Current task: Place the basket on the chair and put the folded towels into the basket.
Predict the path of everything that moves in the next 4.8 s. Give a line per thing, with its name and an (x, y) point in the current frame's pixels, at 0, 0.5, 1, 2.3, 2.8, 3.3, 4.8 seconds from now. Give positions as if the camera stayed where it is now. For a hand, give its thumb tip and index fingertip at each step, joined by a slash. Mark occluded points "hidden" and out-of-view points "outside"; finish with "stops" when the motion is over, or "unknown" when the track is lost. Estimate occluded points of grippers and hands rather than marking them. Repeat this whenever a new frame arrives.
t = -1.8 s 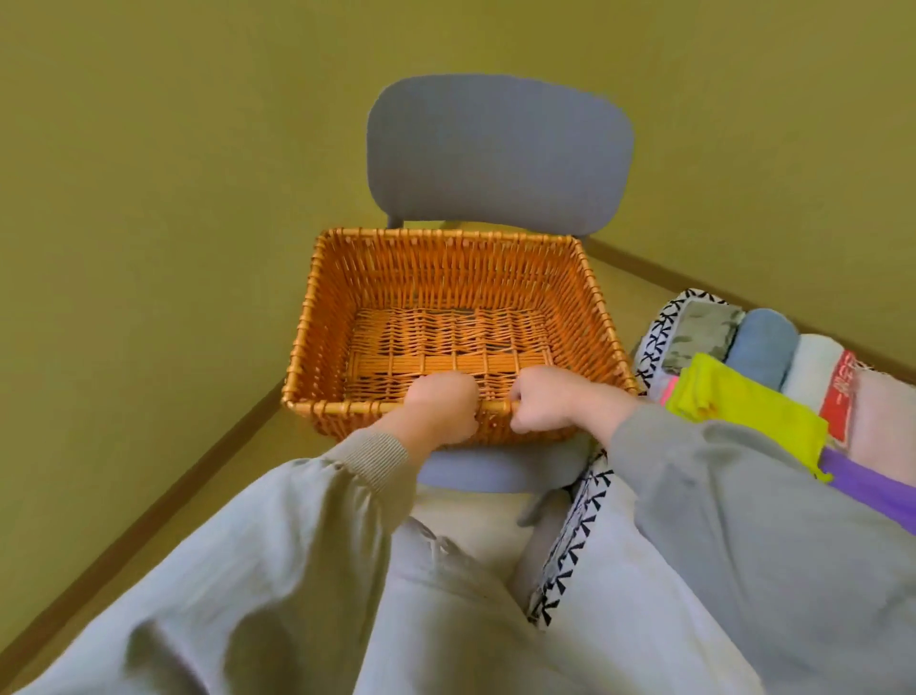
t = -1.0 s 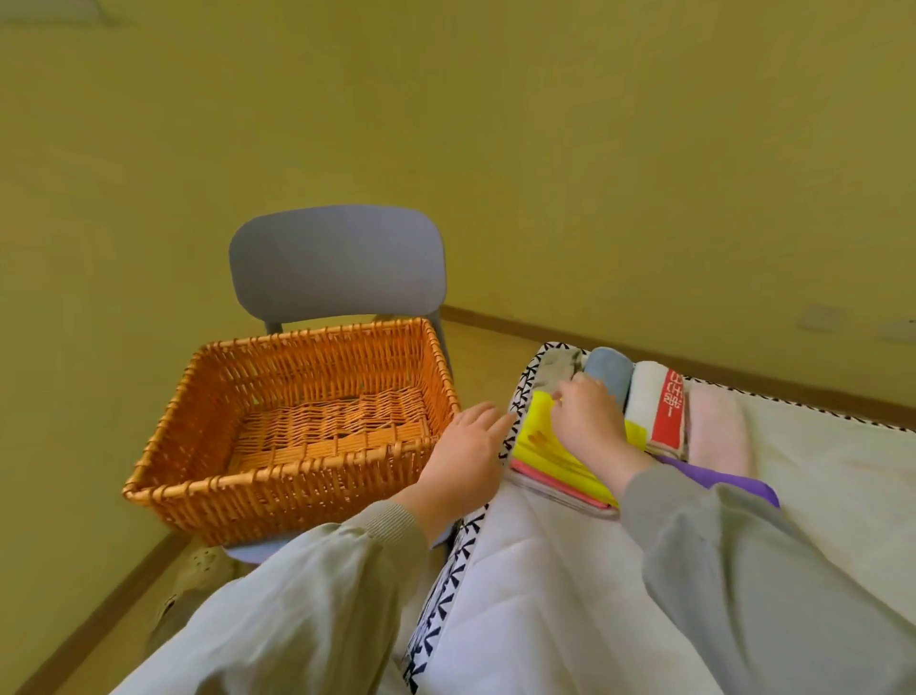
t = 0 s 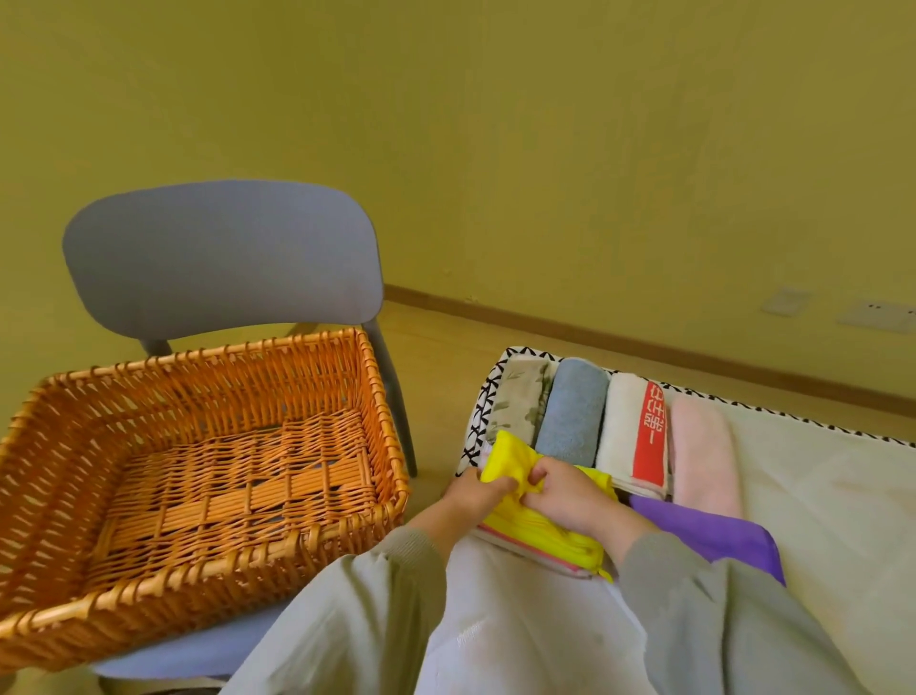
stack of yellow, pink and beige towels: (541, 516) (539, 517) (540, 516) (90, 535) (188, 458) (29, 512) (129, 474)
left hand: (519, 477)/(489, 475) (519, 486)/(493, 482) (517, 495)/(515, 494) outside outside outside outside

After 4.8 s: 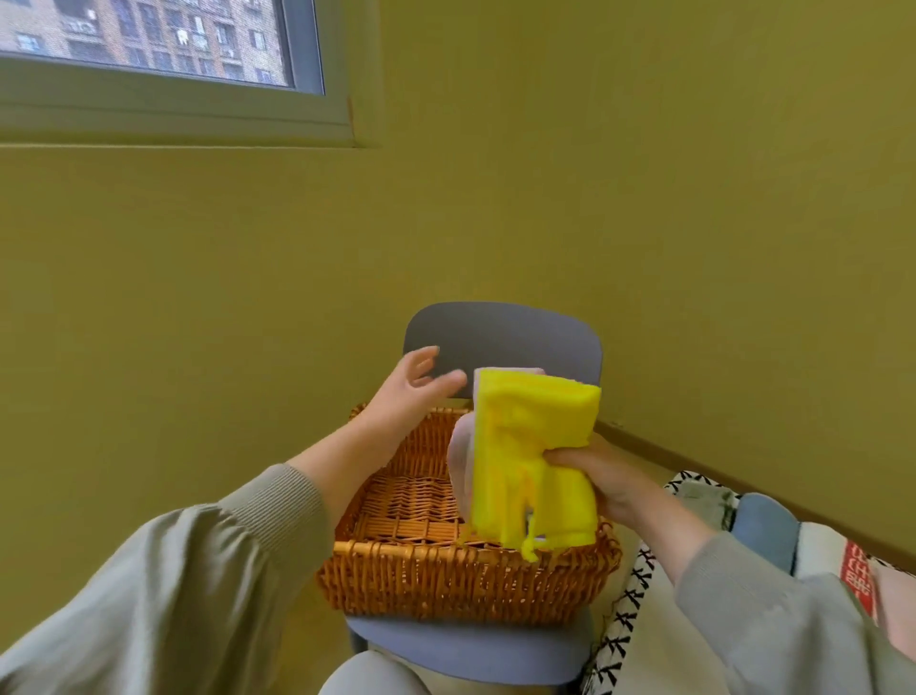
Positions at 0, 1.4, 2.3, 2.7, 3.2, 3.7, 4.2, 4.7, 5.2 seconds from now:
stack of yellow, pink and beige towels: (525, 459) (451, 464) (438, 469) (447, 470) (443, 474) (429, 469) (420, 487) (416, 489) (419, 482)
left hand: (466, 372)/(447, 349) (387, 399)/(424, 413) (419, 491)/(399, 383) (419, 471)/(412, 382) (398, 434)/(372, 426) (386, 440)/(365, 427) (408, 452)/(401, 434) (410, 459)/(398, 436) (408, 448)/(402, 425)
right hand: (539, 471)/(529, 423) (447, 448)/(439, 440) (420, 467)/(418, 432) (424, 469)/(416, 430) (477, 453)/(459, 456) (449, 445)/(447, 453) (437, 458)/(455, 437) (418, 457)/(426, 442) (429, 444)/(435, 429)

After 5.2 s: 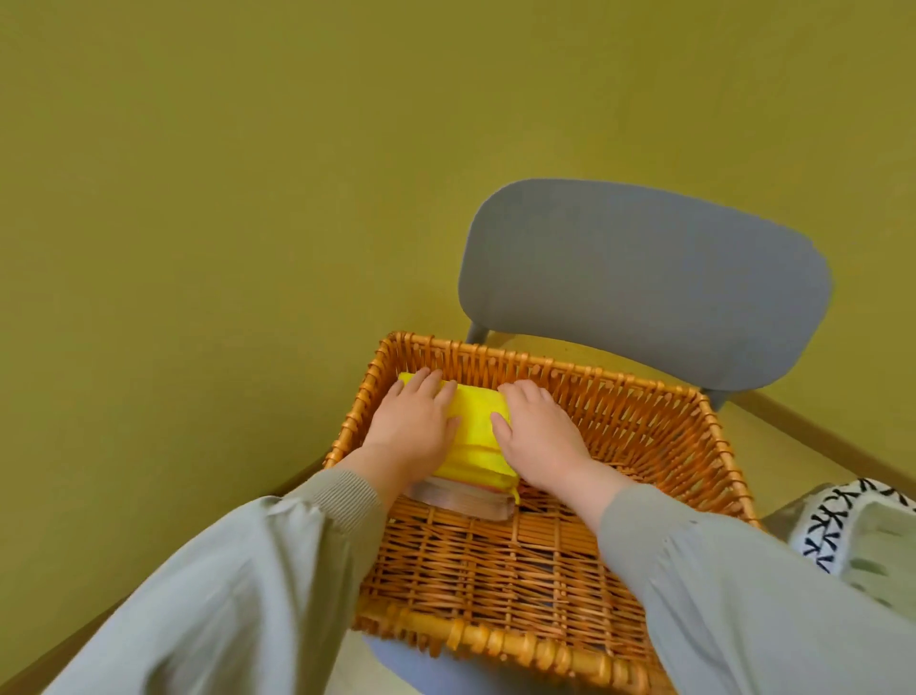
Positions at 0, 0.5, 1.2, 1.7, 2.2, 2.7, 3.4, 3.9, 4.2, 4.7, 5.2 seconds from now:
folded purple towels: hidden hidden outside outside outside outside outside (507, 536) (465, 545) (442, 539) (426, 538)
left hand: (459, 411)/(453, 371) (653, 495)/(646, 433) outside outside outside outside (699, 570)/(735, 590) (461, 476)/(420, 441) (401, 497)/(390, 453) (416, 547)/(409, 522) (425, 397)/(437, 383)
right hand: (492, 408)/(499, 382) (716, 479)/(710, 439) outside outside outside outside outside/(872, 686) (556, 502)/(546, 496) (506, 540)/(483, 527) (463, 541)/(476, 540) (519, 398)/(513, 378)

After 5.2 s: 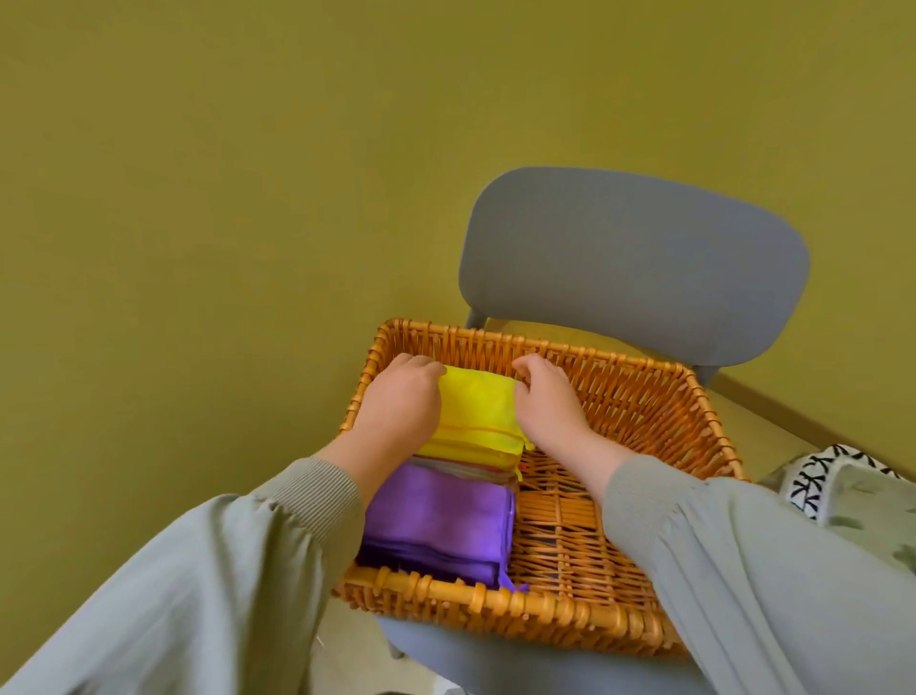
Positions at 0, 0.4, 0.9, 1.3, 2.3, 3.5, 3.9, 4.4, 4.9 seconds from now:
folded yellow towel: (469, 408) (463, 420) (469, 416) (449, 515) (459, 525) (440, 515) stops
green leaf-patterned towel: (873, 509) (873, 509) (873, 509) (873, 509) (873, 509) (874, 514) (860, 516) (831, 481) (841, 499)
left hand: (429, 381)/(439, 369) (449, 401)/(443, 358) (430, 392)/(438, 364) (396, 460)/(402, 446) (459, 496)/(439, 486) (768, 594)/(785, 545) (765, 595)/(781, 547) (802, 541)/(785, 522) (912, 511)/(895, 487)
right hand: (520, 379)/(513, 361) (488, 405)/(485, 369) (513, 410)/(515, 390) (489, 518)/(479, 505) (504, 525)/(504, 492) (872, 532)/outside (848, 524)/(862, 545) (836, 501)/(829, 490) (889, 538)/(896, 548)

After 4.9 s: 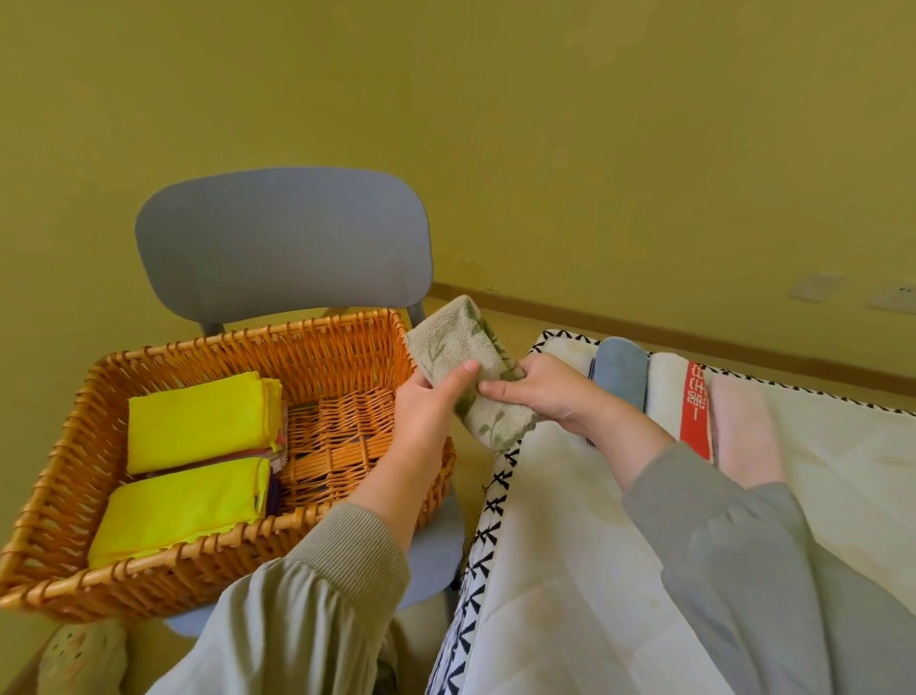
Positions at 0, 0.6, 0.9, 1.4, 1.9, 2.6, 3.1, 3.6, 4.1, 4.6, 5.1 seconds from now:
green leaf-patterned towel: (469, 373) (585, 455) (603, 480) (560, 429) (205, 419) (177, 441) (192, 454) (185, 425) (295, 426) (330, 488) (335, 489)
pale pink towel: (746, 430) (754, 427) (755, 439) (696, 357) (330, 349) (278, 483) (262, 504) (107, 505) (107, 505) (107, 505) hidden
left hand: (477, 365)/(470, 352) (582, 437)/(571, 421) (598, 465)/(595, 450) (550, 400)/(537, 375) (206, 399)/(194, 385) (179, 423)/(161, 400) (207, 431)/(189, 411) (199, 418)/(195, 399) (267, 426)/(266, 395) (316, 467)/(317, 461) (327, 503)/(325, 509)
right hand: (474, 388)/(482, 393) (755, 436)/(778, 442) (734, 442)/(758, 468) (670, 382)/(686, 371) (403, 347)/(395, 331) (370, 477)/(358, 490) (325, 517)/(340, 493) (225, 458)/(223, 445) (339, 424)/(334, 420) (377, 476)/(392, 466) (375, 482)/(375, 490)

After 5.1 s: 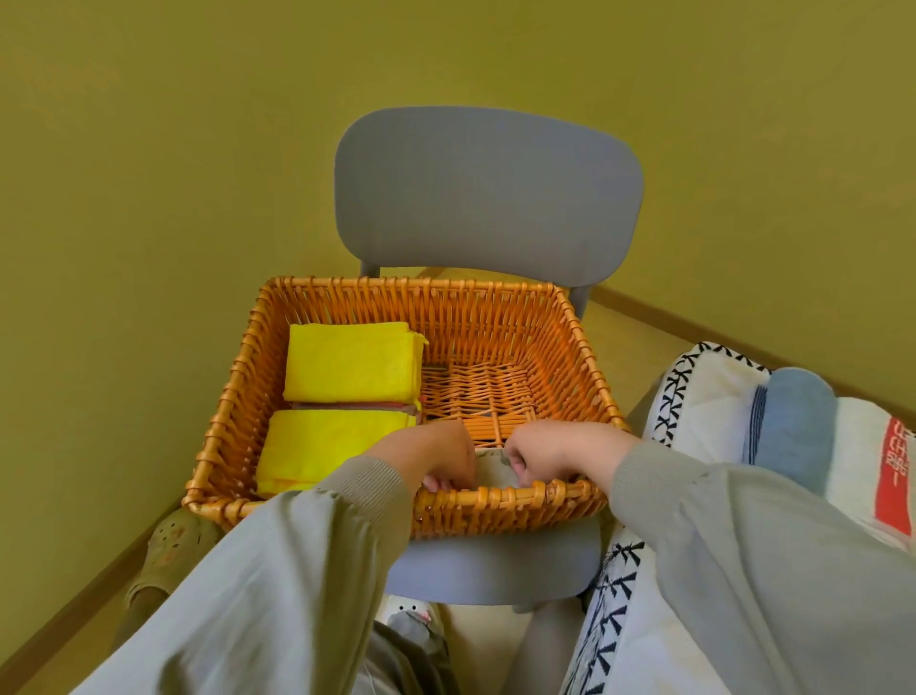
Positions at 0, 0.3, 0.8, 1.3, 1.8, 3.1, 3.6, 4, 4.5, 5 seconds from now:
rolled blue towel: (793, 427) (793, 427) (793, 427) (782, 431) (737, 387) (728, 472) (590, 367) (392, 326) (356, 336) (372, 341)
rolled white towel with red label: (870, 466) (870, 466) (870, 466) (870, 466) (870, 466) (839, 471) (704, 318) (528, 337) (496, 411) (495, 419)
left hand: (471, 478)/(467, 483) (468, 464)/(463, 471) (645, 435)/(634, 409) (643, 458)/(645, 438) (655, 441)/(657, 416) (748, 440)/(730, 420) (594, 323)/(600, 335) (375, 291)/(402, 298) (329, 311)/(361, 309) (340, 309)/(368, 306)
right hand: (523, 468)/(524, 478) (531, 444)/(515, 443) (733, 443)/(707, 432) (786, 437)/(820, 444) (737, 404)/(728, 402) (824, 483)/(830, 485) (700, 360)/(692, 344) (551, 361)/(550, 347) (524, 404)/(507, 402) (481, 395)/(472, 412)

